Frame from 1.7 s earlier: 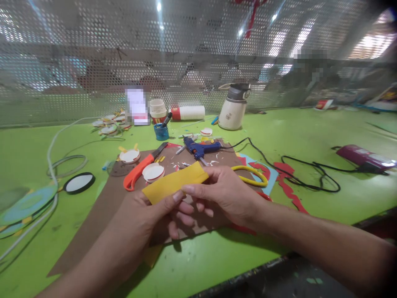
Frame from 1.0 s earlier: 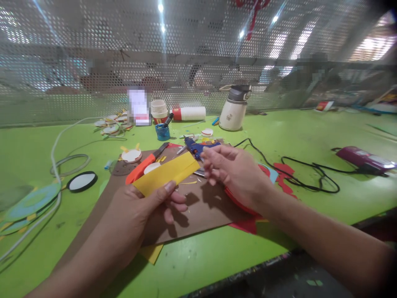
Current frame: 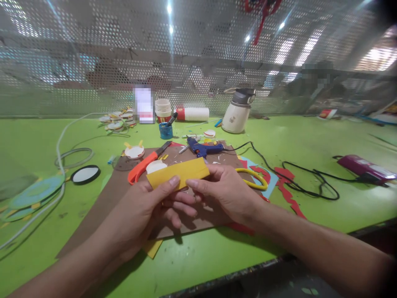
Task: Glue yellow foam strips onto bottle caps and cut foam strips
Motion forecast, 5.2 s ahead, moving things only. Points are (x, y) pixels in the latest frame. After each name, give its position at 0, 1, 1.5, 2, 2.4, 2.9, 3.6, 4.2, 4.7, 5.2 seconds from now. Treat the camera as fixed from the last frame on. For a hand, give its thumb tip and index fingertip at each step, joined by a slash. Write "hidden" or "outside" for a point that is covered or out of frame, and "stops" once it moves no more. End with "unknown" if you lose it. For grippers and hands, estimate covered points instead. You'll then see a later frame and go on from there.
yellow foam strip: (178, 173) (178, 178) (176, 178) (177, 180) (179, 178) (178, 181) (177, 179) (172, 176) (177, 170) (178, 165)
left hand: (188, 182)/(197, 189) (189, 186)/(197, 191) (189, 186)/(193, 191) (187, 190)/(188, 194) (189, 188)/(196, 196) (196, 193)/(195, 202) (194, 193)/(193, 198) (190, 187)/(193, 188) (178, 184)/(183, 191) (174, 177)/(173, 184)
right hand: (185, 183)/(186, 182) (187, 175)/(193, 188) (185, 177)/(189, 190) (182, 185)/(189, 192) (183, 185)/(189, 190) (184, 187)/(191, 192) (183, 184)/(190, 190) (191, 175)/(198, 185) (192, 169)/(199, 180) (195, 164)/(204, 177)

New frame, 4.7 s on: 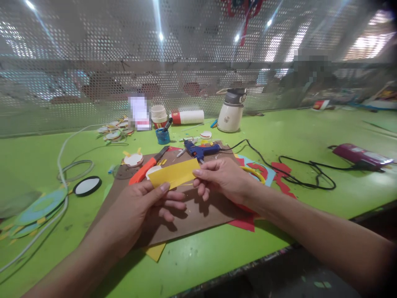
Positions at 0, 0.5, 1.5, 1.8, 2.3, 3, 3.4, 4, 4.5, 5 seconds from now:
yellow foam strip: (174, 174) (174, 169) (175, 158) (178, 147) (146, 145) (146, 149) (122, 127) stops
scissors with red and yellow handles: (247, 171) (247, 171) (247, 171) (247, 171) (225, 182) (225, 182) (251, 178) (183, 190) (171, 186) (176, 186)
left hand: (177, 187)/(182, 194) (172, 181)/(172, 188) (180, 173)/(182, 174) (179, 158)/(180, 159) (147, 156)/(143, 155) (146, 159)/(146, 157) (124, 141)/(120, 136) unknown
right hand: (189, 172)/(196, 182) (190, 167)/(200, 178) (193, 164)/(199, 180) (194, 166)/(199, 182) (218, 173)/(215, 172) (243, 186)/(224, 174) (243, 189)/(229, 169) (176, 215)/(180, 199) (162, 204)/(173, 197) (164, 210)/(177, 194)

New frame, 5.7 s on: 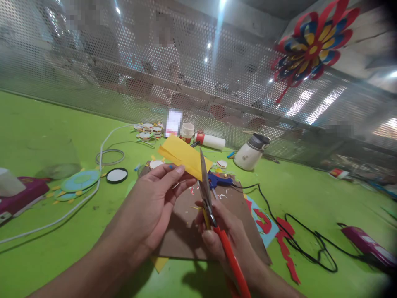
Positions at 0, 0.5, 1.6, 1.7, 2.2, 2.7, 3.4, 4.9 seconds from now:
right hand: (198, 232)/(199, 218) (200, 232)/(196, 215) (202, 231)/(199, 223) (202, 231)/(200, 223) (200, 230)/(202, 223) (200, 233)/(199, 220) (200, 237)/(197, 220) (197, 236)/(203, 231)

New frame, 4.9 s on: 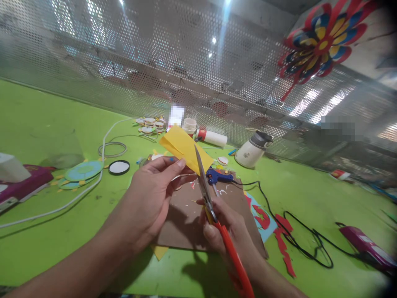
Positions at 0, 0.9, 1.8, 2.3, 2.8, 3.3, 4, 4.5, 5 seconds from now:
left hand: (191, 161)/(192, 159) (189, 161)/(189, 161) (190, 162)/(190, 161) (190, 162)/(190, 160) (189, 162)/(191, 160) (190, 162)/(191, 159) (188, 161)/(187, 162) (190, 159)/(181, 159) (188, 157)/(181, 158)
right hand: (197, 226)/(203, 222) (197, 226)/(201, 218) (198, 226)/(196, 211) (200, 222)/(197, 208) (200, 222)/(196, 208) (201, 221)/(196, 209) (200, 221)/(196, 211) stops

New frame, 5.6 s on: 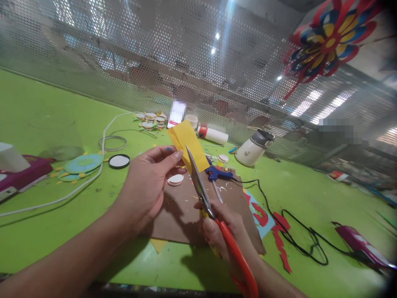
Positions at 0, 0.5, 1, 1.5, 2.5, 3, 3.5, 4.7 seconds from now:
yellow foam strip: (189, 146) (190, 145) (190, 145) (191, 146) (194, 149) (195, 147) (196, 149) (196, 152)
left hand: (191, 152)/(182, 152) (196, 160)/(186, 154) (197, 161)/(184, 147) (200, 164)/(184, 147) (196, 161)/(180, 153) (200, 166)/(189, 166) (202, 170)/(188, 162) (195, 172)/(178, 161)
right hand: (199, 220)/(194, 213) (201, 214)/(195, 207) (201, 216)/(195, 208) (203, 218)/(194, 210) (201, 216)/(193, 209) (202, 212)/(195, 209) (204, 214)/(195, 210) (205, 218)/(195, 214)

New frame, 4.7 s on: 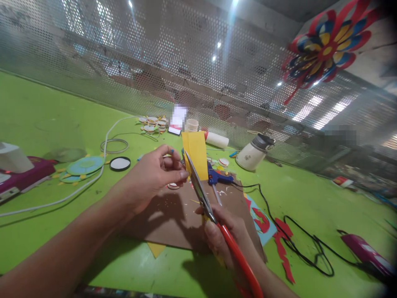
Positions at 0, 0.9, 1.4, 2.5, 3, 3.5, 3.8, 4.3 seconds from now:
left hand: (194, 175)/(178, 163) (196, 178)/(177, 162) (196, 178)/(177, 165) (195, 169)/(186, 174) (195, 168)/(186, 174) (196, 167)/(187, 177) (195, 167)/(185, 174) (193, 167)/(182, 171)

